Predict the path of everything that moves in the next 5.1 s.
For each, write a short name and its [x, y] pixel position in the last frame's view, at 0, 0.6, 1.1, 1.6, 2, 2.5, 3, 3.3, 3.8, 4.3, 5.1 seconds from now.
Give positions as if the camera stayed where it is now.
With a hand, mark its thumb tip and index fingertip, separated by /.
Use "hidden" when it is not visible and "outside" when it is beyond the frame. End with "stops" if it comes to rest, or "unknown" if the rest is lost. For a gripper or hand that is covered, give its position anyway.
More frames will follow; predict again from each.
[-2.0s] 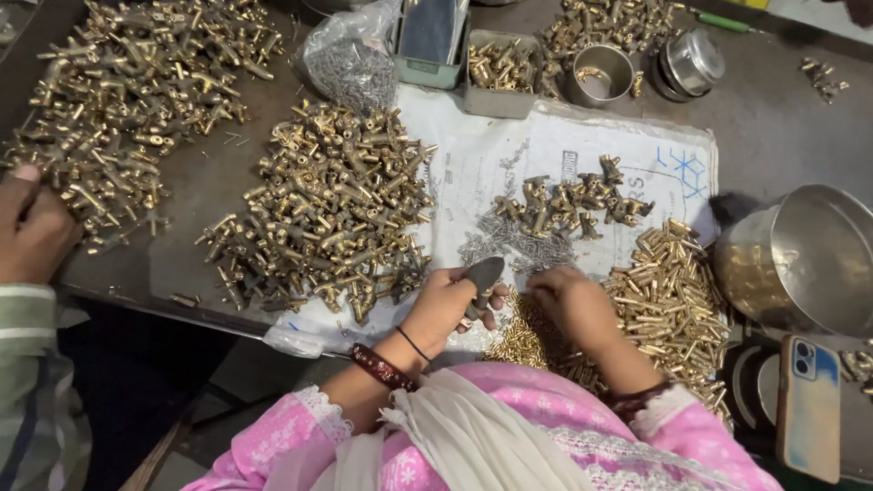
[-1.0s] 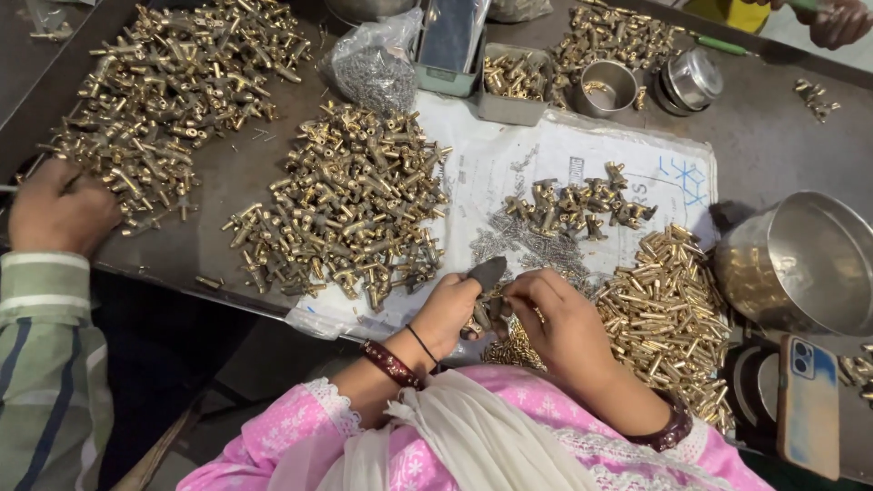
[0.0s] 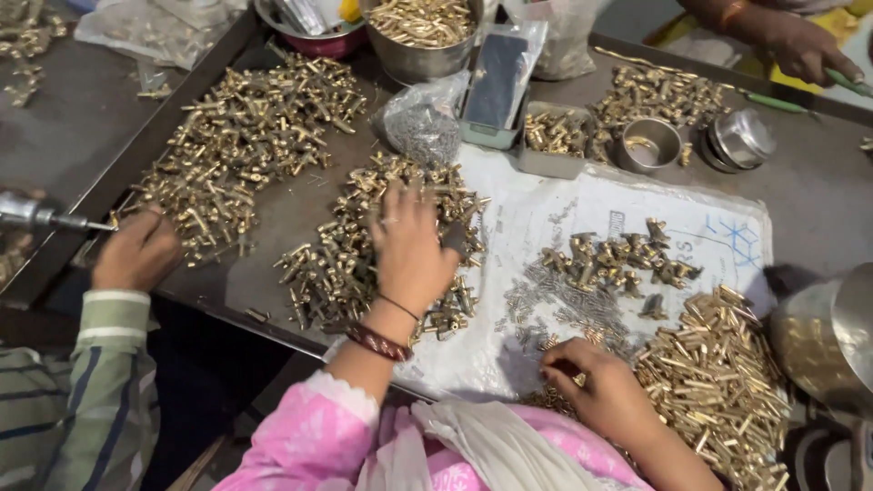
bunch of brass fittings: hidden hidden [520, 323] [530, 344] [537, 347] [543, 329] [551, 356] [547, 358] [526, 341] [529, 355] [545, 348]
left hand: [445, 247]/[428, 189] [529, 346]/[544, 332] [527, 349]/[544, 334] [525, 363]/[544, 351] [541, 366]/[560, 352] [540, 349]/[570, 336] [548, 381]/[576, 364] [552, 379]/[556, 380] [535, 320]/[546, 348] [537, 321]/[546, 344] [540, 337]/[553, 336]
right hand: [548, 373]/[549, 362] [650, 329]/[656, 311] [579, 343]/[572, 325] [576, 334]/[584, 325] [570, 349]/[571, 337] [675, 325]/[679, 313] [597, 351]/[586, 338] [581, 360]/[577, 349] [628, 318]/[632, 312] [554, 358]/[560, 346] [640, 303]/[633, 299]

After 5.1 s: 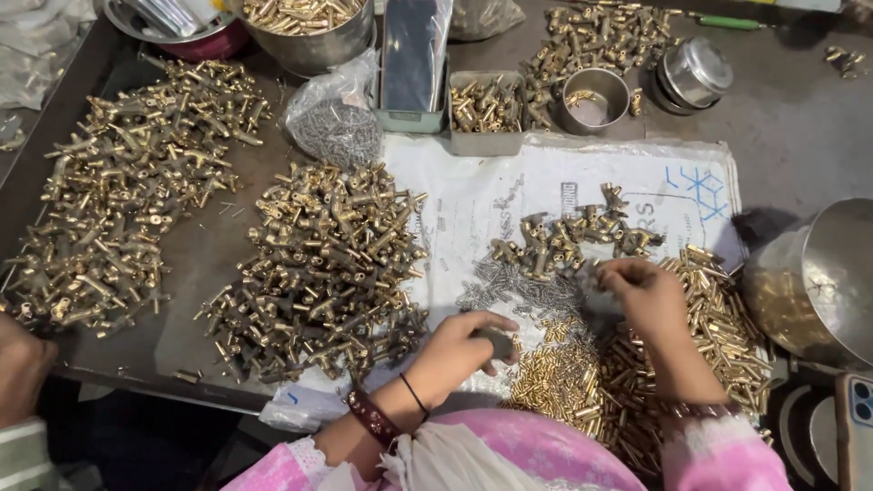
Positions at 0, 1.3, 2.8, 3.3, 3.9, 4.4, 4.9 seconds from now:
bunch of brass fittings: [507, 349] [499, 348] [507, 347] [493, 373] [484, 358] [485, 373] [482, 382]
left hand: [501, 339]/[516, 334] [496, 364]/[515, 342] [503, 371]/[529, 354] [512, 356]/[525, 373] [480, 334]/[499, 357] [484, 340]/[504, 354] [494, 349]/[508, 371]
right hand: [607, 276]/[599, 272] [567, 338]/[560, 324] [550, 332]/[540, 316] [544, 356]/[539, 320] [532, 319]/[537, 308] [506, 374]/[506, 362] [551, 256]/[558, 241]

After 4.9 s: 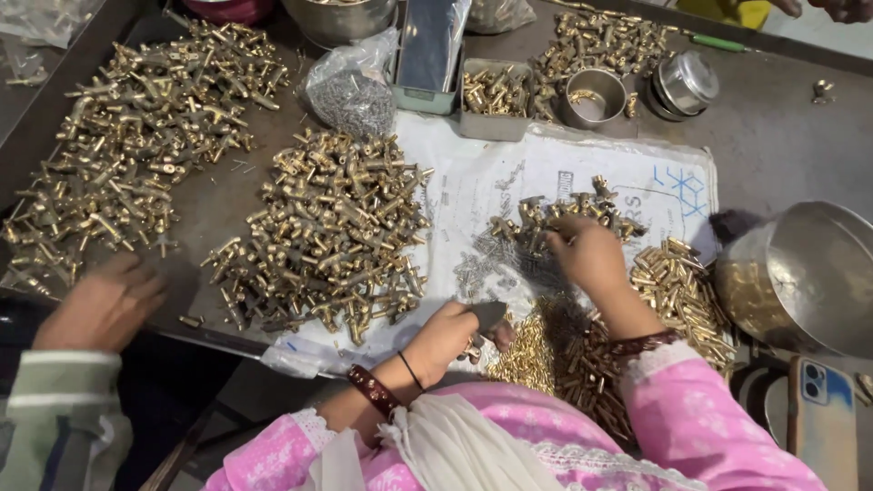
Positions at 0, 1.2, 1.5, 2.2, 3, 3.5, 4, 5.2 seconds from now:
bunch of brass fittings: [475, 346] [487, 301] [492, 309] [487, 321] [484, 329] [478, 326] [482, 330] [483, 323]
left hand: [488, 316]/[499, 337] [496, 320]/[498, 300] [494, 326]/[494, 285] [498, 335]/[514, 328] [499, 305]/[515, 315] [483, 292]/[501, 321] [486, 299]/[505, 310] [482, 315]/[505, 299]
right hand: [546, 237]/[553, 225] [541, 296]/[537, 273] [515, 314]/[514, 302] [577, 285]/[569, 268] [547, 289]/[542, 282] [524, 303]/[522, 295] [504, 320]/[510, 310] [540, 321]/[537, 308]

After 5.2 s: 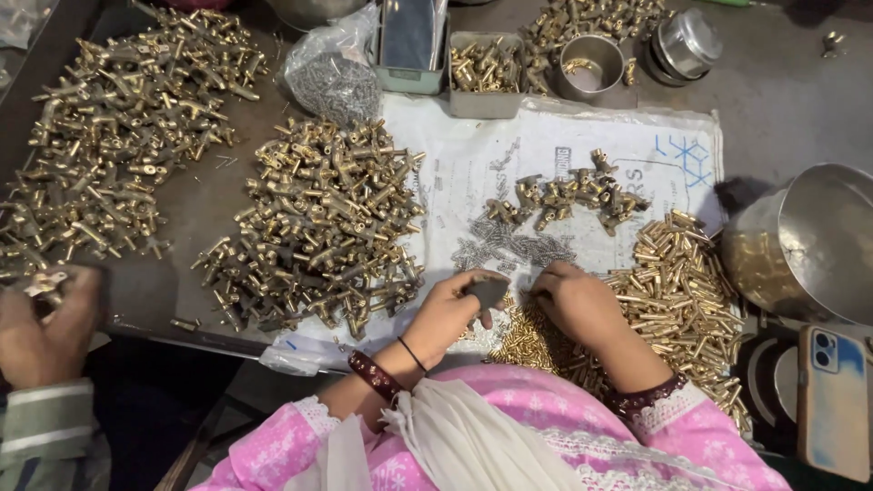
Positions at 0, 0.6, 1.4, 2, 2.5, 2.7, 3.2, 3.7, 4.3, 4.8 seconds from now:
bunch of brass fittings: [483, 308] [493, 301] [482, 296] [299, 177] hidden hidden hidden hidden hidden hidden
bunch of brass fittings: hidden hidden hidden hidden hidden [501, 312] [513, 317] [512, 327] [464, 334] [460, 313]
left hand: [481, 300]/[503, 283] [502, 318]/[515, 311] [489, 318]/[499, 296] [307, 202]/[298, 169] [495, 318]/[515, 303] [503, 331]/[523, 319] [517, 337]/[522, 326] [505, 351]/[531, 343] [463, 310]/[480, 333] [461, 280]/[475, 318]
right hand: [541, 303]/[537, 290] [547, 297]/[552, 285] [530, 327]/[505, 303] [639, 276]/[642, 257] [618, 262]/[618, 251] [611, 258]/[618, 248] [538, 305]/[528, 296] [537, 321]/[528, 310] [543, 277]/[539, 269] [522, 280]/[519, 272]

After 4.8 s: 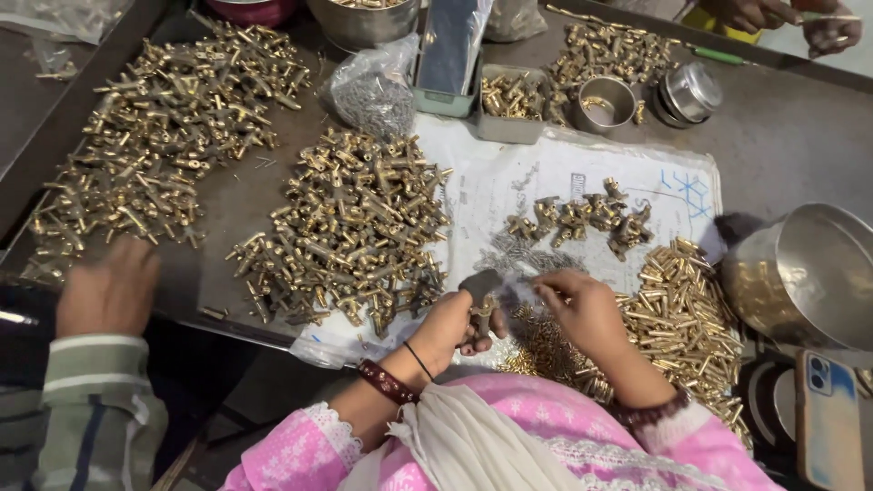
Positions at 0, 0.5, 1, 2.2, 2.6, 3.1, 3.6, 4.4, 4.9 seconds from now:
bunch of brass fittings: [482, 318] [491, 334] [494, 324] hidden [494, 298] [506, 301] [502, 298] [499, 307] [528, 327]
left hand: [484, 286]/[496, 323] [486, 306]/[502, 326] [510, 304]/[514, 323] [513, 325]/[524, 323] [504, 312]/[506, 312] [507, 318]/[522, 302] [513, 316]/[532, 306] [504, 327]/[524, 319] [520, 352]/[547, 341]
right hand: [539, 292]/[536, 284] [513, 333]/[517, 323] [599, 255]/[603, 248] [592, 248]/[587, 243] [581, 246]/[583, 242] [534, 302]/[531, 291] [619, 300]/[623, 286] [612, 275]/[608, 268] [553, 316]/[545, 296]

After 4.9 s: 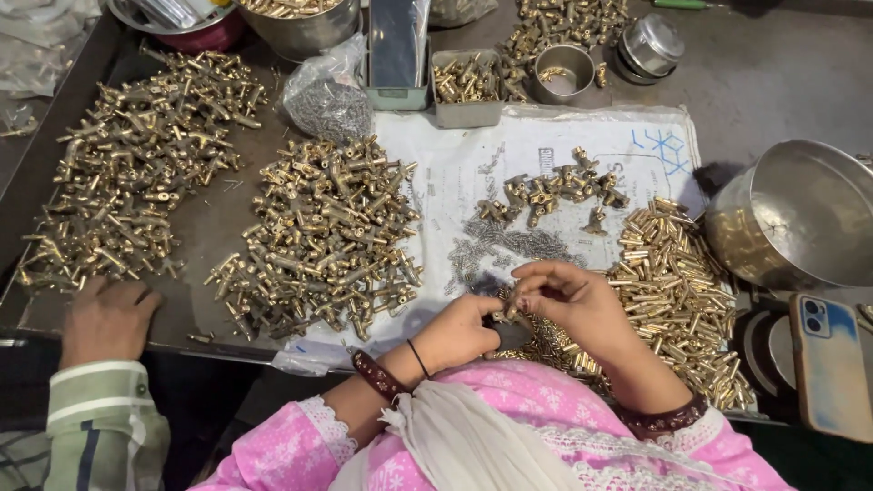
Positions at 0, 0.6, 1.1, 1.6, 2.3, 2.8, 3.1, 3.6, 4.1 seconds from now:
bunch of brass fittings: [506, 312] [480, 310] [467, 304] [474, 313] [475, 320] [475, 305] [489, 306] [484, 296] [481, 311]
left hand: [500, 338]/[526, 324] [477, 293]/[497, 300] [461, 279]/[482, 299] [471, 284]/[490, 296] [490, 295]/[502, 306] [488, 315]/[491, 292] [494, 320]/[491, 297] [489, 313]/[495, 301] [493, 327]/[500, 308]
right hand: [527, 298]/[517, 278] [550, 268]/[550, 260] [521, 276]/[518, 266] [493, 298]/[494, 287] [586, 243]/[589, 228] [548, 264]/[538, 257] [507, 292]/[499, 291] [523, 286]/[507, 272] [509, 304]/[507, 294]

